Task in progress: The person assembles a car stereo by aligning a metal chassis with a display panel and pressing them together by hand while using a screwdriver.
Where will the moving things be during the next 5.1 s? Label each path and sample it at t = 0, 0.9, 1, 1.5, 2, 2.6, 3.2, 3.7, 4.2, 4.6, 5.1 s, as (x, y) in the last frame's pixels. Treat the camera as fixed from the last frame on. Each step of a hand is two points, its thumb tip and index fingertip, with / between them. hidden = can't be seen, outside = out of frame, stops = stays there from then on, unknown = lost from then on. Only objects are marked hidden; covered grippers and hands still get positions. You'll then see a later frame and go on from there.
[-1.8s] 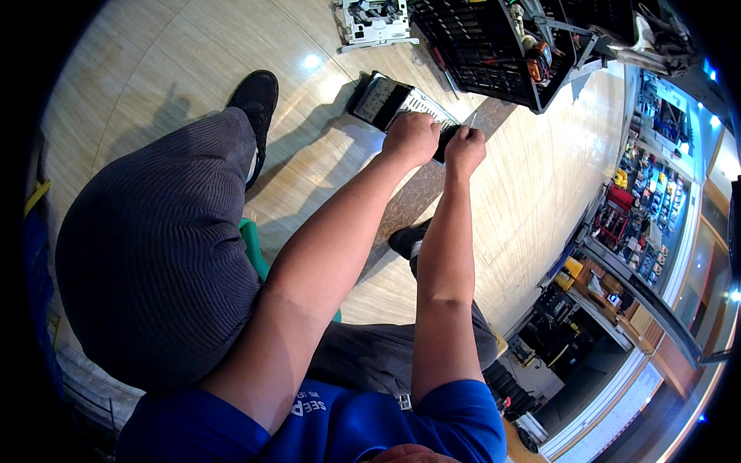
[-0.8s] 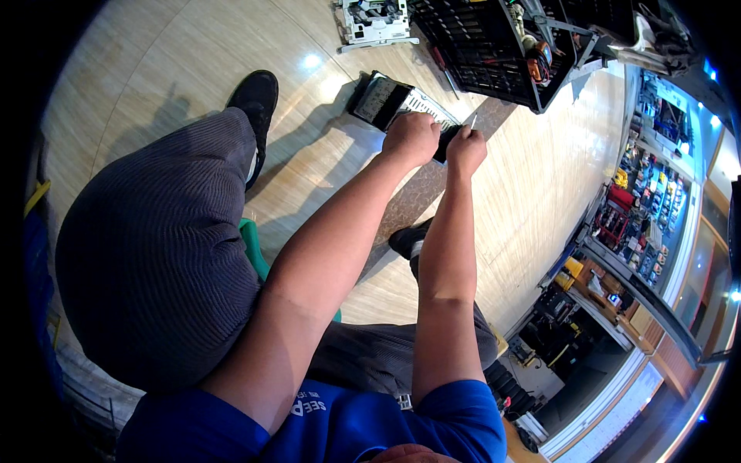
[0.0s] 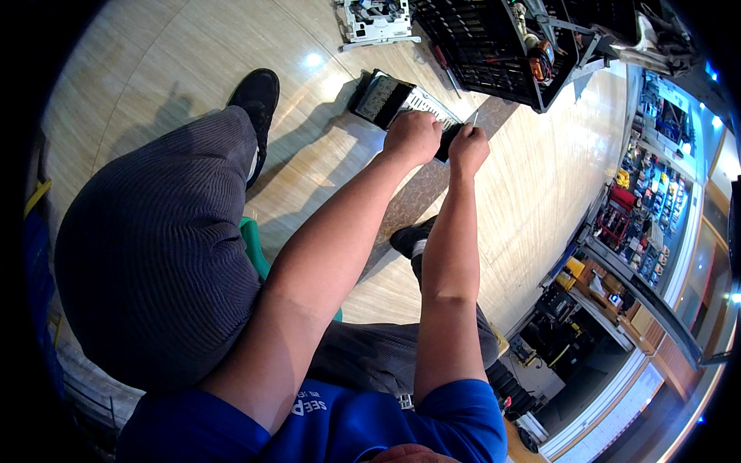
black-handled screwdriver: (472, 128) (475, 129) (477, 130) (466, 143) (464, 138) (456, 141) (454, 136) (456, 135) (477, 138) (479, 126) (475, 122)
left hand: (441, 122)/(429, 130) (441, 123)/(429, 130) (441, 123)/(429, 131) (440, 122)/(429, 130) (439, 122)/(428, 130) (439, 127)/(433, 130) (436, 119)/(430, 124) (437, 118)/(432, 124) (430, 109)/(426, 117) stops
right hand: (470, 124)/(466, 134) (471, 120)/(466, 133) (474, 122)/(466, 133) (464, 137)/(459, 139) (455, 137)/(457, 138) (449, 130)/(445, 133) (444, 131)/(441, 129) (444, 129)/(441, 129) (470, 131)/(466, 134) (469, 128)/(469, 130) (467, 127)/(469, 127)

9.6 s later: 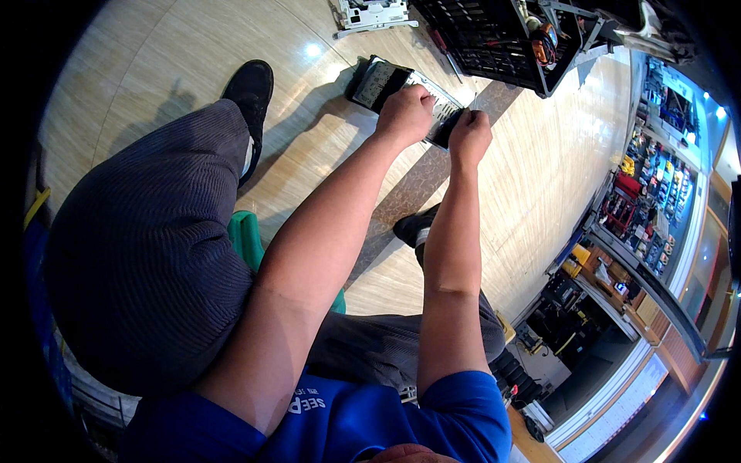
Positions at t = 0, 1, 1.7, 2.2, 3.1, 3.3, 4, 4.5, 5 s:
black-handled screwdriver: (472, 115) (486, 134) (488, 133) (487, 133) (495, 125) (490, 125) stops
right hand: (469, 110)/(469, 117) (482, 142)/(487, 135) (492, 136)/(492, 128) (490, 135)/(491, 129) (497, 122)/(502, 120) (495, 123)/(501, 120) (499, 118)/(504, 112) stops

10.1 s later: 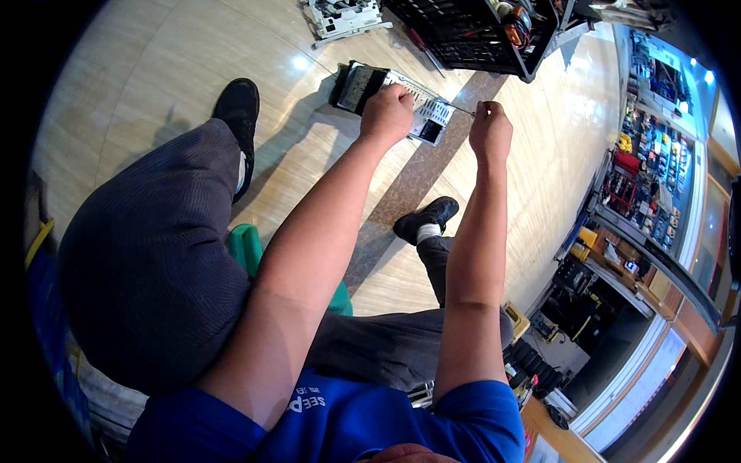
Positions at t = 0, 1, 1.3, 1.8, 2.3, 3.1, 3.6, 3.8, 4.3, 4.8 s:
silver and black car stereo: (393, 96) (395, 96) (394, 96) (395, 96) (395, 96) (400, 103) (389, 121) (384, 119) (406, 80) (404, 74)
black-handled screwdriver: (474, 115) (474, 114) (472, 117) (474, 119) (474, 124) (443, 140) (420, 173) (407, 177) (413, 134) (436, 94)
left hand: (411, 96)/(407, 98) (413, 96)/(409, 98) (412, 96)/(408, 98) (413, 95)/(409, 97) (412, 96)/(408, 97) (389, 67)/(379, 74) (383, 85)/(363, 94) (369, 76)/(351, 94) (379, 60)/(371, 57) (369, 72)/(362, 67)
right hand: (480, 108)/(485, 106) (480, 110)/(487, 104) (477, 112)/(482, 108) (476, 106)/(486, 104) (470, 119)/(466, 121) (450, 104)/(438, 122) (426, 144)/(415, 155) (412, 145)/(401, 157) (414, 110)/(410, 117) (433, 92)/(436, 86)

